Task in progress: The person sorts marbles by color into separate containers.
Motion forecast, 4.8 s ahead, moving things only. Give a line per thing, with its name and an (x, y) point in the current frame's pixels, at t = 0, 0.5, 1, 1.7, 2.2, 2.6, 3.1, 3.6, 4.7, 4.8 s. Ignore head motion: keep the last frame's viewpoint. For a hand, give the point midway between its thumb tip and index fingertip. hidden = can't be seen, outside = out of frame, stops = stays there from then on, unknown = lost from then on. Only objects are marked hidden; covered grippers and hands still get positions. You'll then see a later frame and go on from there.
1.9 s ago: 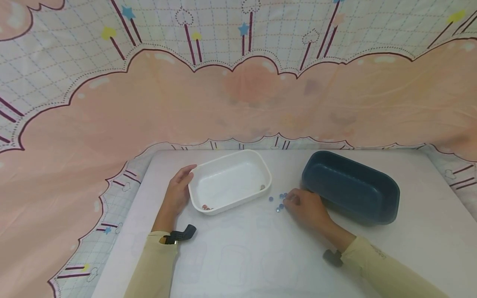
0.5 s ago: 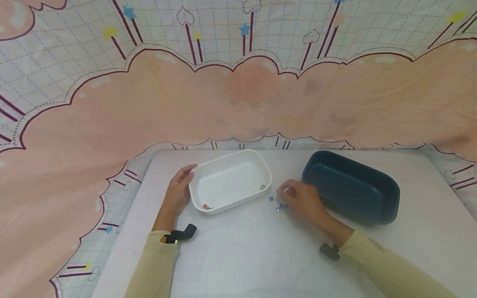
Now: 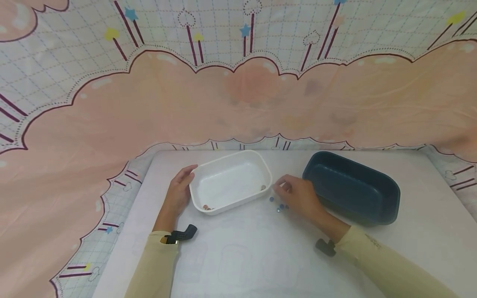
right hand: (270, 186) (264, 179) (256, 172) (254, 171) (257, 172) (264, 173) (290, 170) (319, 164) (404, 173) (402, 175)

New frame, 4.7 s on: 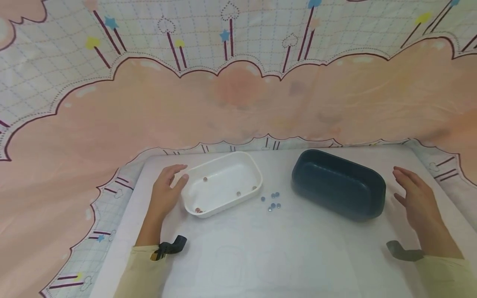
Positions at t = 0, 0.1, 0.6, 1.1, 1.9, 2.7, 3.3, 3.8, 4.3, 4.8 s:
dark teal container: (338, 185) (338, 185) (338, 185) (336, 186) (323, 183) stops
left hand: (182, 171) (185, 170) (225, 180) (257, 209) (262, 208) (264, 208) stops
right hand: (389, 167) (387, 169) (377, 172) (365, 169) (344, 167) (343, 173) (347, 173) stops

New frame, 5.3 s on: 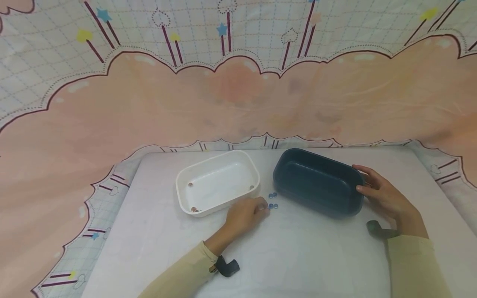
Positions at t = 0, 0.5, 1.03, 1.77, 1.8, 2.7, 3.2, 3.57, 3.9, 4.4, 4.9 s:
left hand: (263, 209) (265, 209) (270, 196) (284, 173) (285, 172) (284, 167) (285, 167) (282, 166) (278, 169) (269, 181) (264, 195)

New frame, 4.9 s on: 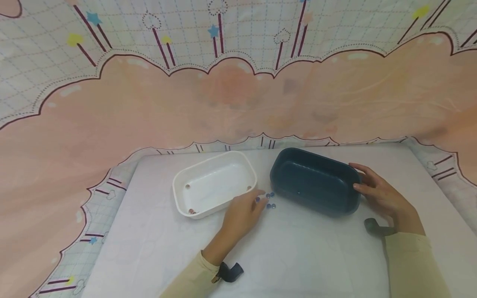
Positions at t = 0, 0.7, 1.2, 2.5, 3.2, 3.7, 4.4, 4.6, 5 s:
blue glass marble: (257, 199) (257, 199) (258, 202) (260, 204) (263, 204) (267, 197) hidden hidden hidden
left hand: (261, 196) (255, 199) (255, 202) (258, 206) (259, 206) (265, 200) (272, 186) (275, 183) (279, 178)

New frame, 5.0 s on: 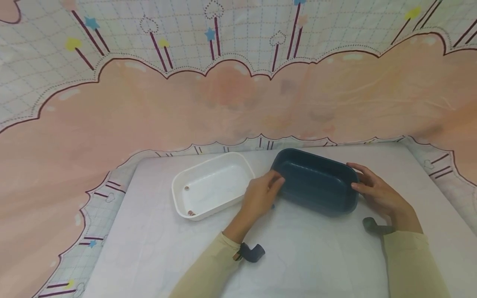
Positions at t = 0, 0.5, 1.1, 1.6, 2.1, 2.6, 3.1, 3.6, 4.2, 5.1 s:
left hand: (278, 178) (282, 172) (282, 170) (283, 169) (281, 169) (273, 176) (266, 189) (263, 207) stops

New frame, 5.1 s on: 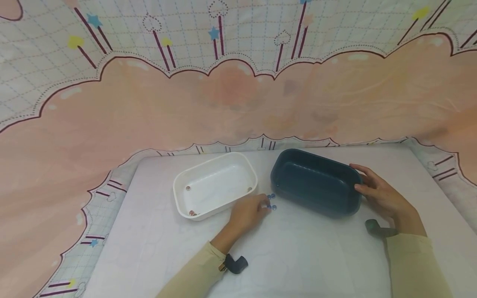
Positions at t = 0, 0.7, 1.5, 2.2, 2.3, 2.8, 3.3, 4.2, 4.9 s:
left hand: (265, 206) (265, 206) (268, 202) (273, 186) (274, 184) (280, 178) (284, 173) (283, 173) (281, 178)

